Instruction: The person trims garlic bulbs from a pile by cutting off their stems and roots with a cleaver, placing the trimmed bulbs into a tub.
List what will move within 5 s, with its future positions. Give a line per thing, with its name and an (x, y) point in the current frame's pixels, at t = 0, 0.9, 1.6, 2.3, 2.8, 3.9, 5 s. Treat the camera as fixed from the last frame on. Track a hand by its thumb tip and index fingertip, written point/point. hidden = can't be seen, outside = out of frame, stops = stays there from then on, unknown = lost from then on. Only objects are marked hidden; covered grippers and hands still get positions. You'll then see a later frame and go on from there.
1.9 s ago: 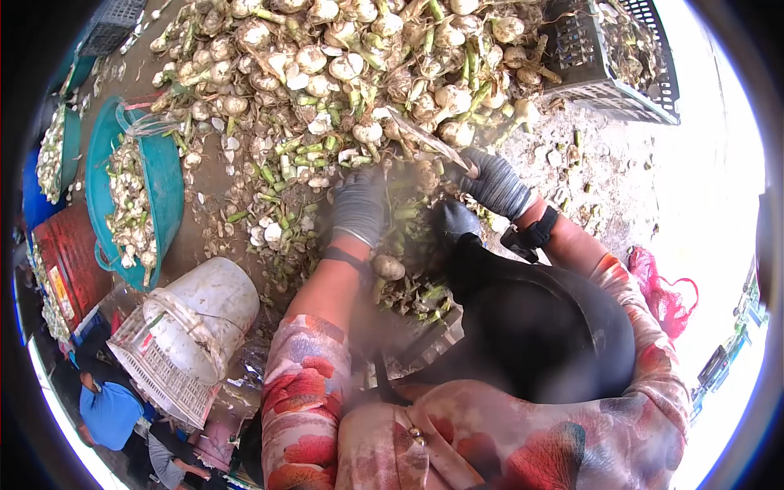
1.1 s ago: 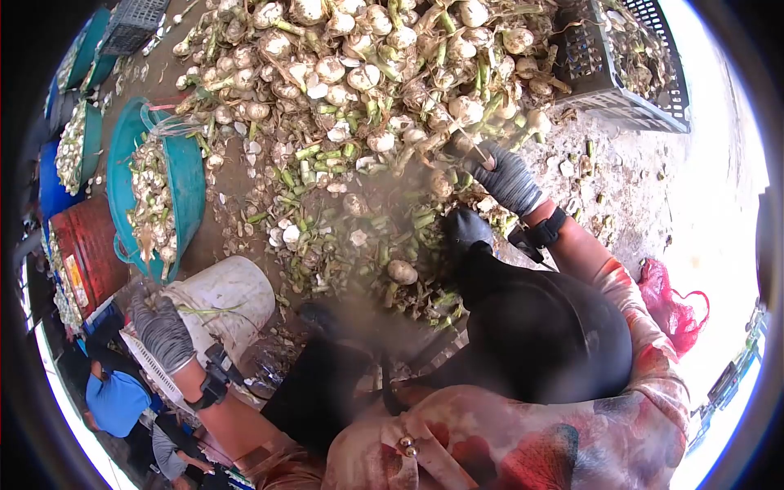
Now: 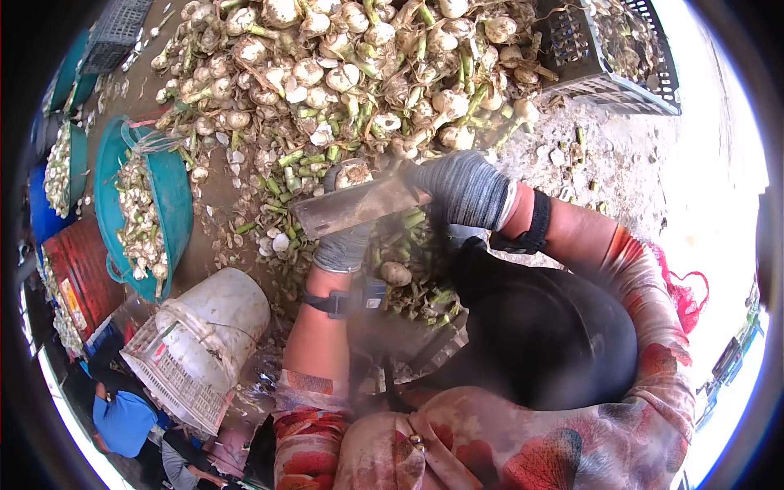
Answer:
steel cleaver: (358, 206) (375, 193) (349, 205) (385, 203) (366, 238) (384, 130) (391, 183)
garlic bulb: (353, 175) (338, 219) hidden hidden (362, 202) (365, 212) hidden
left hand: (358, 191)/(336, 166) (379, 209)/(345, 181) (362, 201)/(365, 185) (363, 200)/(345, 185) (385, 227)/(355, 189) (396, 226)/(359, 187) (418, 285)/(394, 270)
right hand: (430, 198)/(419, 186) (427, 192)/(419, 175) (400, 216)/(398, 184) (431, 208)/(433, 199) (422, 224)/(411, 209) (404, 187)/(407, 170) (436, 197)/(443, 189)

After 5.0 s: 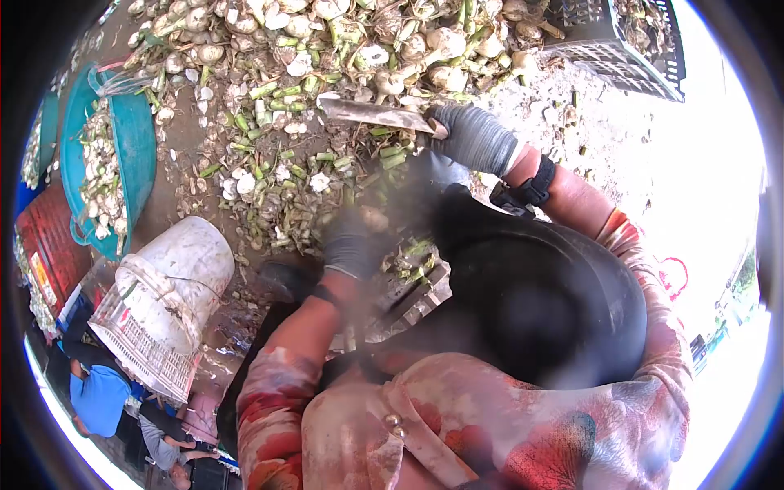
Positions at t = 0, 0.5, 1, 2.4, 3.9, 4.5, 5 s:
steel cleaver: (374, 115) (340, 189) (359, 171) (483, 78) (375, 43) (410, 81) (433, 94)
garlic bulb: (372, 219) (337, 136) (346, 118) (64, 234) hidden hidden hidden
garlic bulb: (390, 82) (390, 82) (390, 82) (390, 82) (383, 117) (199, 139) hidden
left hand: (395, 231)/(369, 214) (369, 164)/(329, 120) (380, 148)/(345, 116) (78, 210)/(99, 169) (397, 120)/(372, 76) (190, 122)/(202, 115) (439, 127)/(403, 95)
right hand: (424, 133)/(431, 126) (414, 167)/(397, 152) (422, 163)/(399, 136) (477, 97)/(479, 92) (395, 122)/(392, 121) (458, 104)/(468, 99) (462, 128)/(469, 120)

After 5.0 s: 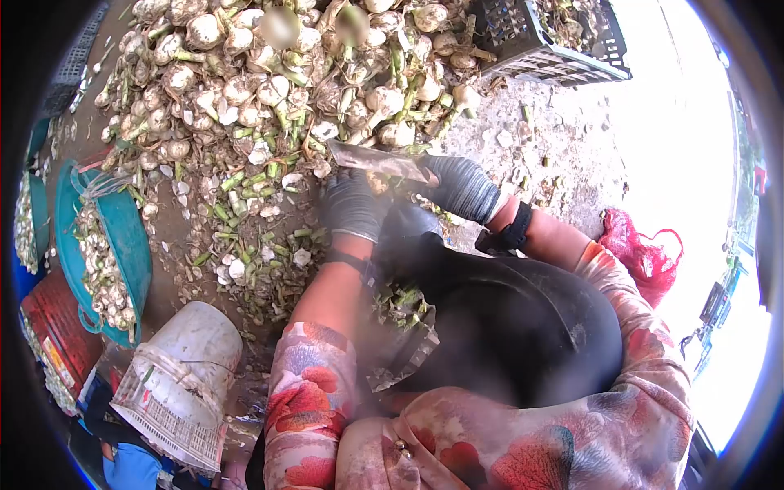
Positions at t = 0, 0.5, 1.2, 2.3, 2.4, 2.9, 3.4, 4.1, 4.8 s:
steel cleaver: (380, 160) (343, 236) (327, 139) (402, 165) (461, 143) (420, 117) (340, 186) (383, 109) (356, 129)
garlic bulb: (377, 184) (342, 199) (346, 208) (226, 254) (130, 284) hidden hidden hidden hidden
left hand: (396, 186)/(357, 162) (366, 219)/(339, 185) (368, 210)/(318, 173) (215, 235)/(216, 221) (115, 275)/(115, 266) (358, 154)/(333, 112) (277, 247)/(265, 233) (314, 163)/(310, 142) (261, 248)/(237, 221)
right hand: (412, 187)/(420, 175) (408, 224)/(390, 206) (362, 208)/(361, 197) (440, 180)/(449, 174) (479, 171)/(489, 168) (431, 154)/(426, 148) (359, 201)/(365, 190) (409, 141)/(410, 112) (367, 165)/(374, 148)

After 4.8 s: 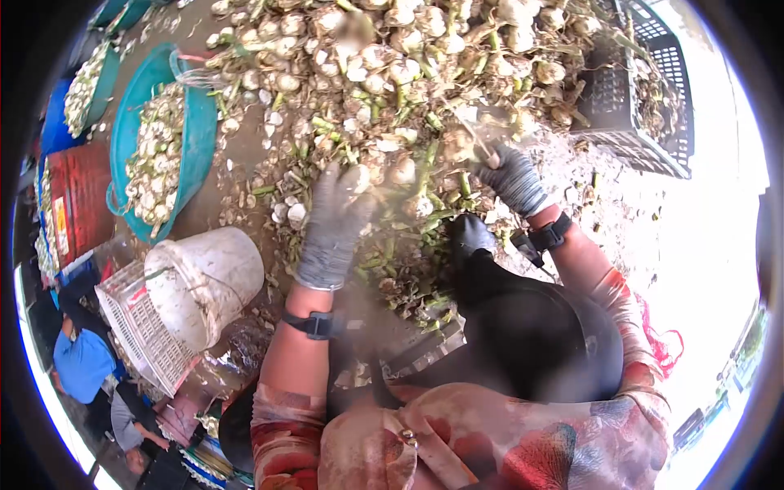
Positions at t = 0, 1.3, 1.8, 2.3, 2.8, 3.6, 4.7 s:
steel cleaver: (472, 135) (466, 131) (410, 148) (483, 137) (437, 181) (458, 89) (396, 202)
garlic bulb: (355, 181) (416, 198) (424, 195) (187, 181) hidden hidden hidden
garlic bulb: hidden (362, 178) (362, 178) (362, 178) (381, 177) (419, 174) (399, 169)
left hand: (364, 193)/(342, 163) (447, 209)/(421, 162) (413, 167)/(423, 159) (179, 170)/(188, 165) (358, 188)/(363, 164) (432, 191)/(417, 148) (424, 207)/(421, 174)
right hand: (470, 167)/(479, 157) (493, 163)/(499, 154) (446, 202)/(440, 168) (503, 168)/(510, 169) (473, 203)/(473, 190) (443, 155)/(445, 171) (464, 210)/(451, 192)

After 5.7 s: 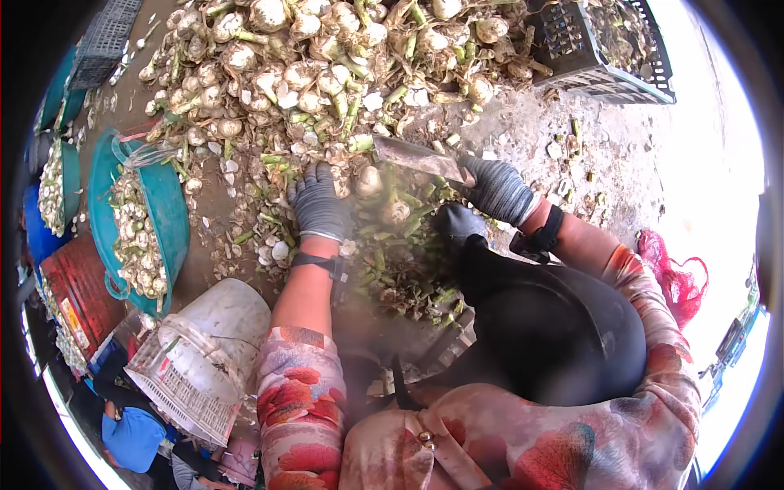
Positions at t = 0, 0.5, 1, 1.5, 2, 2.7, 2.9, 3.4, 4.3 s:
steel cleaver: (419, 158) (359, 233) (381, 233) (359, 155) (397, 135) (368, 181) (366, 232) (369, 238) (371, 248)
garlic bulb: (338, 181) (356, 190) (374, 197) (381, 209) (394, 209) (349, 195) (354, 187) (353, 195) (356, 211)
left hand: (349, 192)/(323, 164) (381, 218)/(343, 171) (392, 214)/(371, 166) (344, 206)/(367, 160) (401, 211)/(398, 186) (392, 201)/(371, 161) (380, 204)/(366, 176) (363, 211)/(356, 188) (398, 232)/(353, 198)
right hand: (454, 187)/(458, 165) (432, 214)/(411, 201) (437, 197)/(428, 182) (400, 219)/(390, 180) (428, 192)/(432, 170) (418, 195)/(422, 177) (446, 213)/(428, 200) (447, 219)/(431, 207) (431, 225)/(420, 210)

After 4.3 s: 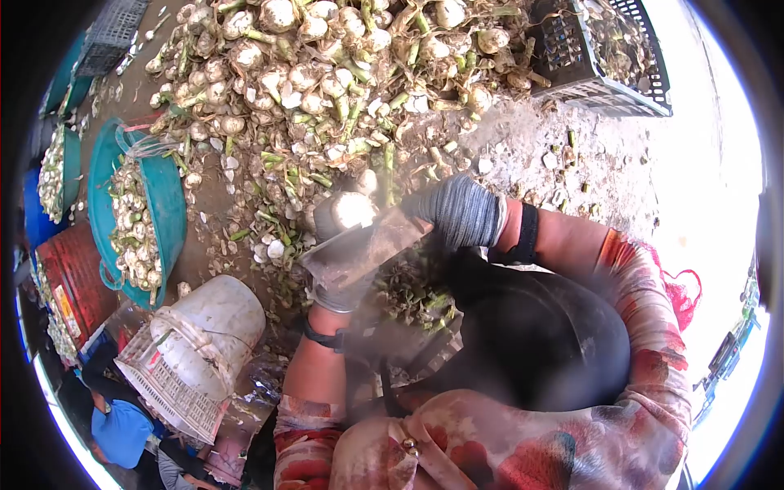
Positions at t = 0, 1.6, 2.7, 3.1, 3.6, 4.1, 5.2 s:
steel cleaver: (365, 247) (381, 105) (397, 147) (421, 133) (396, 201) (372, 166) (395, 158)
garlic bulb: hidden (361, 212) (343, 228) hidden hidden hidden hidden
garlic bulb: (365, 181) (365, 181) (365, 181) (365, 181) (369, 199) (372, 216) (368, 213)
left hand: (393, 233)/(350, 198) (371, 223)/(356, 179) (381, 230)/(342, 197) (257, 197)/(240, 170) (346, 210)/(335, 191) (397, 223)/(376, 190) (395, 226)/(368, 191)
right hand: (425, 227)/(415, 212) (399, 181)/(406, 180) (448, 157)/(449, 155) (448, 163)/(465, 154) (436, 213)/(440, 200) (390, 209)/(387, 188) (442, 171)/(440, 160)

